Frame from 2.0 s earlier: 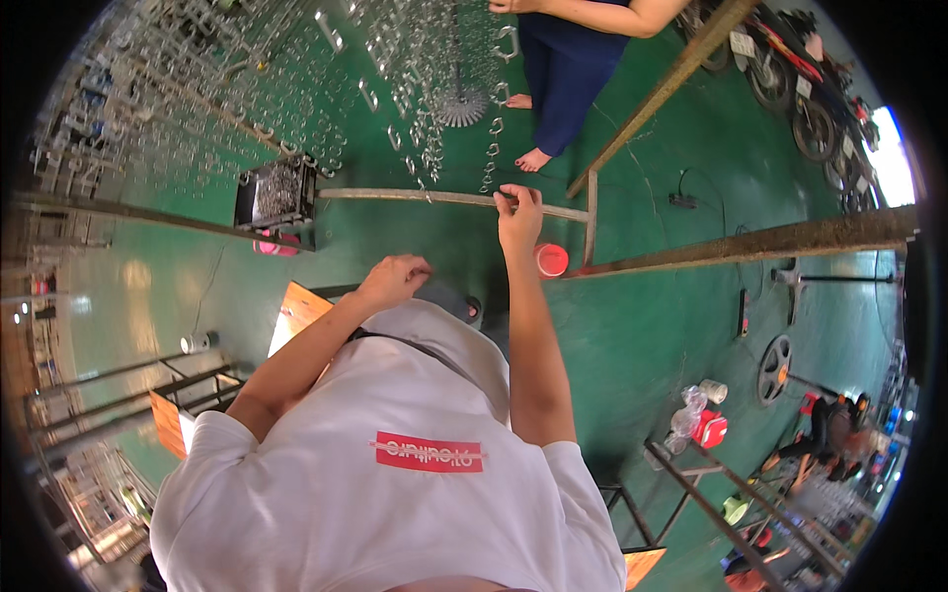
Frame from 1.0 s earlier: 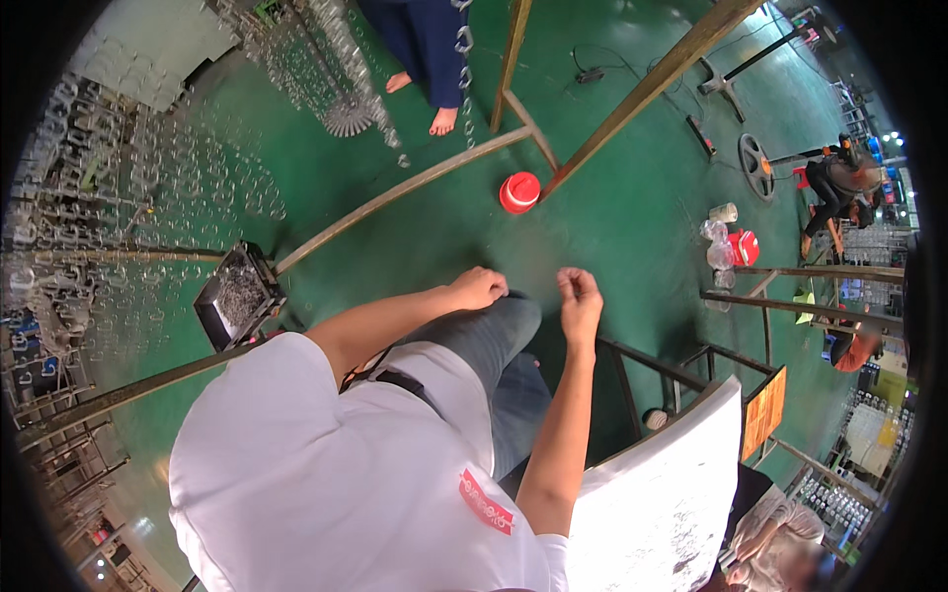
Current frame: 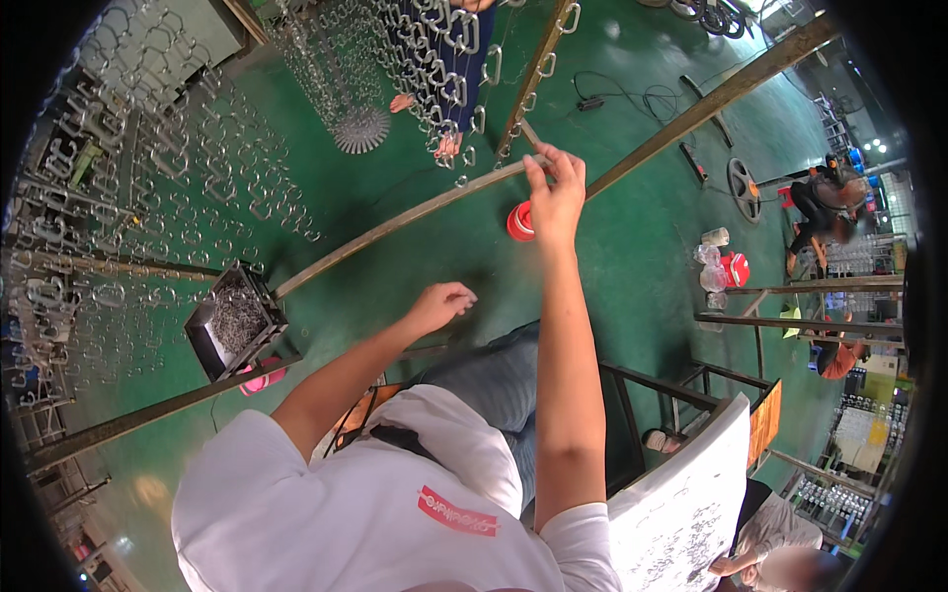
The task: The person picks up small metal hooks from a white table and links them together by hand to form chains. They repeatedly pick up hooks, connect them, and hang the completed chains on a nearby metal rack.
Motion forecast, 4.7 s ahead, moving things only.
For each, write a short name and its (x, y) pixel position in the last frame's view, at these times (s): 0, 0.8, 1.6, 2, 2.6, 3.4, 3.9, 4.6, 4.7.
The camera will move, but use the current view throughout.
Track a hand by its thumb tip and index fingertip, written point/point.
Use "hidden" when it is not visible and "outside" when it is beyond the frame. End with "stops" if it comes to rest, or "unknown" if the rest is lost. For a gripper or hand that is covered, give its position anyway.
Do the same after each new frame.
chain of metal hooks: hidden (535, 71) (522, 119) (532, 193) (642, 476) (583, 532) (602, 544) stops
shiny silver hook: hidden hidden hidden hidden hidden (616, 545) (633, 532) hidden hidden
left hand: (468, 299)/(473, 299) (456, 300)/(460, 299) (455, 306)/(459, 305) (474, 317)/(479, 315) (677, 413)/(679, 414) (621, 545)/(624, 546) (633, 532)/(636, 527) (622, 531)/(628, 531) (618, 528)/(626, 530)
right hand: (527, 160)/(538, 148) (508, 124)/(517, 116) (509, 140)/(520, 137) (569, 183)/(578, 181) (629, 485)/(640, 487) (579, 533)/(585, 537) (599, 544)/(599, 547) (607, 552)/(614, 556) (624, 572)/(630, 575)

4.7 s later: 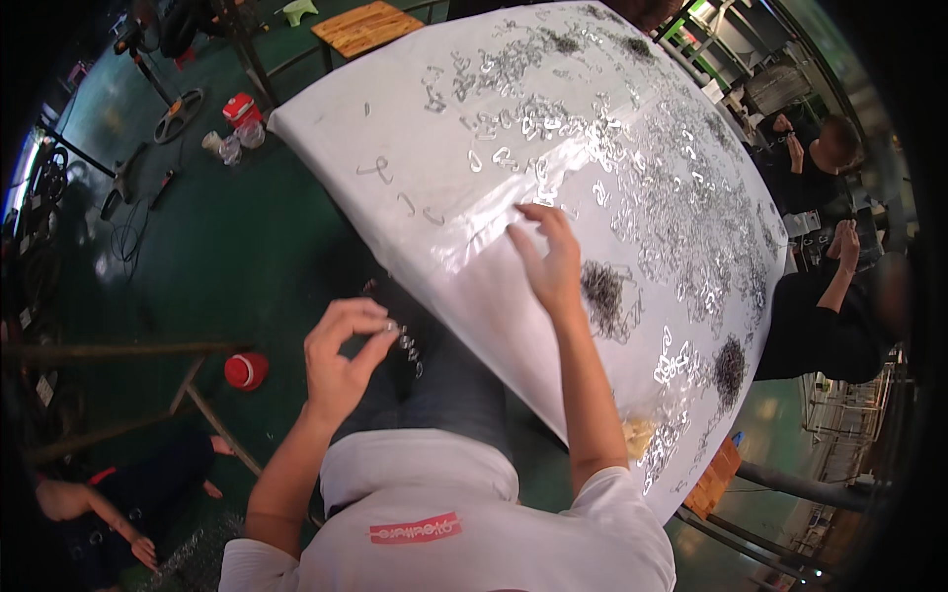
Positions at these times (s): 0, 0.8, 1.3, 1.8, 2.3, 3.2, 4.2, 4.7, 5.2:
chain of metal hooks: (407, 346) (428, 332) (436, 351) (445, 364) (448, 365) (445, 378) (464, 381) (463, 376) (472, 372)
thin dark wire hook: hidden hidden hidden hidden hidden (554, 298) (548, 311) (546, 308) (516, 334)
left hand: (387, 335)/(384, 326) (427, 349)/(425, 337) (429, 366)/(430, 356) (443, 372)/(440, 365) (439, 370)/(440, 364) (438, 381)/(438, 374) (459, 385)/(458, 378) (457, 379)/(456, 372) (465, 376)/(465, 370)
right hand: (509, 230)/(520, 210) (537, 183)/(541, 156) (501, 259)/(515, 224) (550, 200)/(565, 185) (613, 283)/(617, 269) (558, 307)/(563, 306) (553, 317)/(556, 314) (553, 322)/(550, 318) (516, 343)/(516, 342)

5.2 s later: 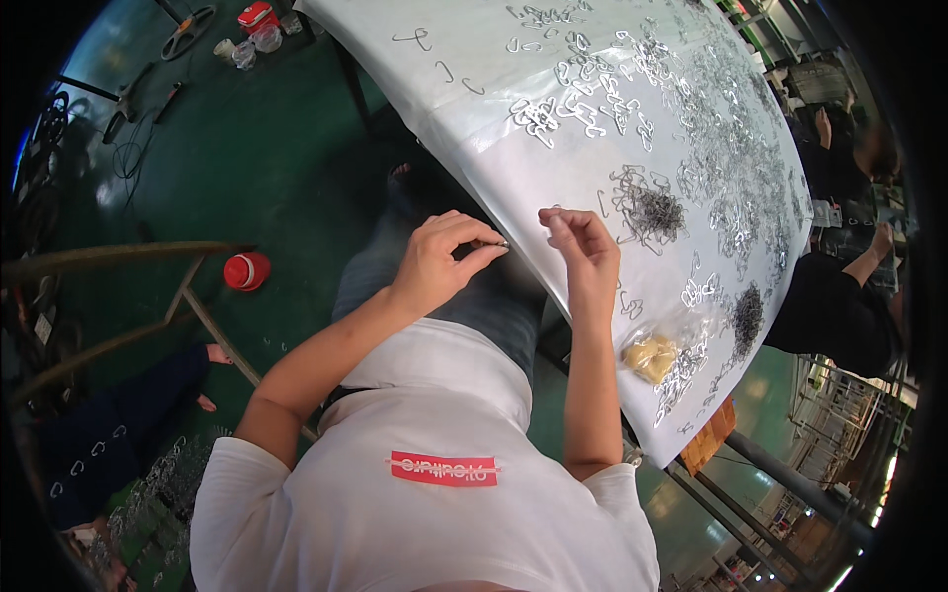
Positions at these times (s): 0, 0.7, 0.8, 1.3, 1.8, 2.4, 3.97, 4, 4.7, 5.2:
chain of metal hooks: (504, 246) (501, 246) (501, 248) (501, 247) (512, 239) (499, 226) (514, 245) (513, 242) (528, 242) (517, 237)
thin dark wire hook: (555, 210) (531, 237) hidden hidden hidden hidden hidden hidden hidden hidden
shiny silver hook: hidden hidden hidden (542, 106) (531, 198) hidden hidden hidden hidden hidden
thin dark wire hook: hidden hidden hidden hidden hidden (601, 198) (526, 237) (528, 234) hidden hidden
shiny silver hook: hidden hidden hidden hidden hidden hidden (551, 119) (551, 119) (549, 225) hidden
left hand: (495, 251)/(496, 242) (487, 217)/(492, 195) (506, 161)/(508, 149) (540, 106)/(540, 105) (522, 196)/(523, 189) (488, 231)/(491, 219) (547, 115)/(546, 117) (546, 110)/(545, 113) (533, 228)/(542, 218) (502, 242)/(509, 231)
right hand: (555, 219)/(554, 221) (522, 248)/(528, 247) (519, 252)/(524, 250) (508, 256)/(512, 252) (520, 235)/(524, 234) (603, 199)/(607, 204) (525, 244)/(526, 242) (525, 243)/(525, 241) (529, 244)/(532, 239) (619, 216)/(624, 220)

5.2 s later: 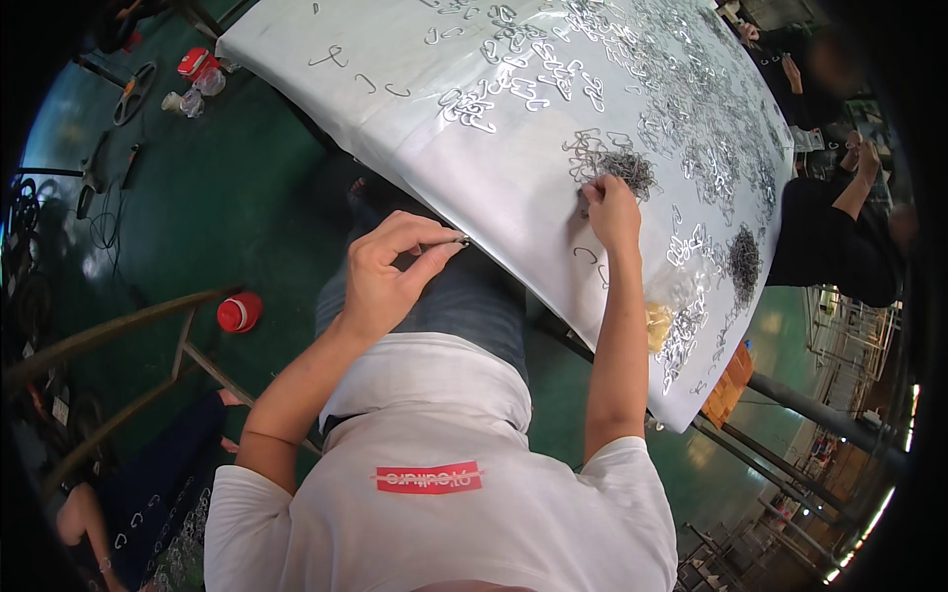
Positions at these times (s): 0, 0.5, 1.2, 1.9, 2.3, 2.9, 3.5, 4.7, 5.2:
thin dark wire hook: (582, 192) (531, 207) (482, 225) hidden hidden hidden hidden hidden hidden
shiny silver hook: hidden hidden hidden (486, 108) (484, 210) hidden hidden hidden hidden
thin dark wire hook: hidden hidden hidden hidden hidden (588, 215) (558, 191) (472, 213) (474, 211)
shiny silver hook: hidden hidden hidden hidden hidden hidden hidden (477, 99) (453, 142)
left hand: (450, 248)/(454, 236) (463, 253)/(466, 240) (452, 253)/(456, 239) (483, 125)/(485, 117) (469, 215)/(472, 202) (445, 237)/(450, 224) (449, 228)/(452, 217) (472, 104)/(476, 97) (448, 134)/(451, 128)
right hand: (584, 186)/(591, 189) (534, 218)/(528, 220) (480, 232)/(484, 233) (477, 238)/(479, 237) (480, 238)/(483, 235) (599, 217)/(601, 212) (564, 190)/(559, 189) (468, 225)/(471, 222) (473, 223)/(478, 222)

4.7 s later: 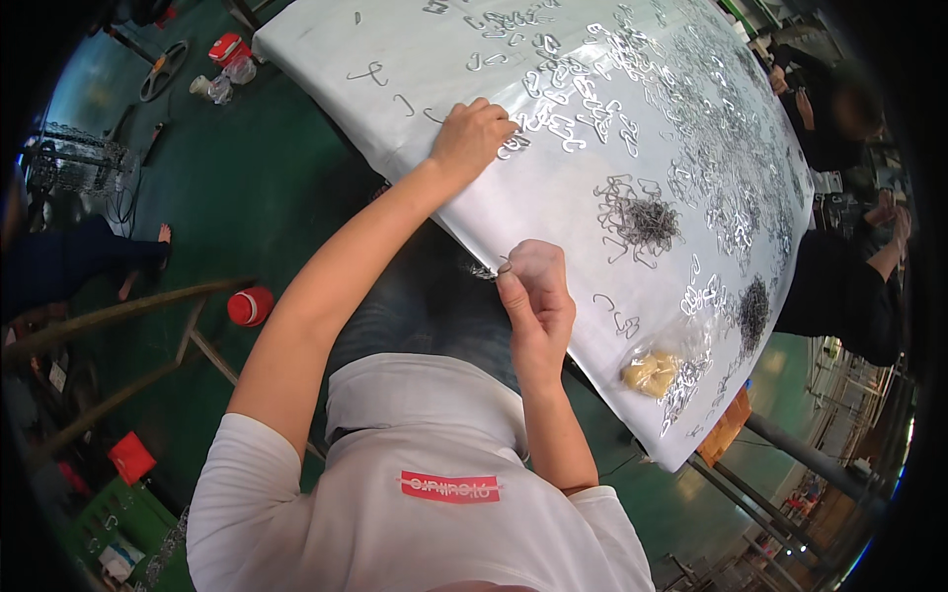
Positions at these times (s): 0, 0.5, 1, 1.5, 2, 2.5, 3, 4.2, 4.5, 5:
chain of metal hooks: (484, 271) (489, 273) (491, 285) (482, 276) (489, 274) (501, 284) (469, 280) (484, 289) (507, 273) (482, 267)
shiny silver hook: (514, 132) (489, 181) (507, 267) hidden hidden hidden hidden hidden hidden hidden
thin dark wire hook: hidden hidden hidden (614, 251) (585, 245) (515, 271) hidden hidden hidden hidden
shiny silver hook: hidden hidden hidden hidden hidden hidden (516, 140) (511, 213) (515, 263) hidden
left hand: (509, 136)/(513, 129) (485, 172)/(489, 166) (495, 266)/(494, 253) (462, 276)/(468, 266) (478, 281)/(485, 265) (486, 285)/(490, 260) (508, 151)/(512, 138) (508, 218)/(505, 207) (503, 267)/(507, 257) (473, 271)/(474, 262)
right hand: (498, 274)/(502, 270) (503, 270)/(507, 268) (489, 281)/(497, 275) (625, 258)/(625, 252) (589, 244)/(584, 244) (520, 275)/(521, 274) (501, 282)/(502, 277) (504, 276)/(505, 277) (501, 270)/(505, 268) (565, 199)/(595, 172)

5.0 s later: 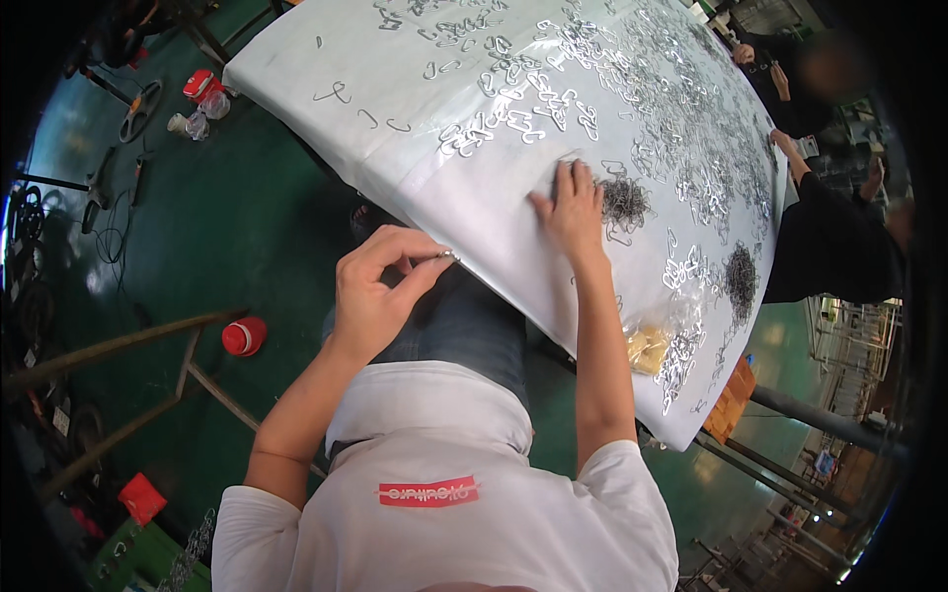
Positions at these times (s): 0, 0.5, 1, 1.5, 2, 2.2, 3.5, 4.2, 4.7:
chain of metal hooks: (450, 256) (448, 268) (456, 272) (454, 275) (433, 281) (435, 280) (441, 241) (451, 253) (432, 279)
thin dark wire hook: hidden (515, 180) (492, 218) (465, 262) hidden hidden hidden hidden hidden
thin dark wire hook: hidden hidden hidden hidden hidden hidden (519, 198) (462, 233) (452, 271)
left hand: (442, 261)/(441, 251) (439, 276)/(441, 263) (447, 279)/(448, 268) (443, 281)/(446, 271) (483, 133)/(480, 128) (471, 127)/(469, 117) (430, 249)/(432, 238) (437, 263)/(441, 250) (473, 147)/(470, 140)
right hand: (533, 190)/(559, 161) (518, 180)/(526, 178) (498, 226)/(492, 227) (473, 261)/(473, 259) (458, 279)/(460, 280) (455, 278)/(457, 282) (512, 207)/(515, 206) (464, 236)/(466, 236) (450, 279)/(453, 278)

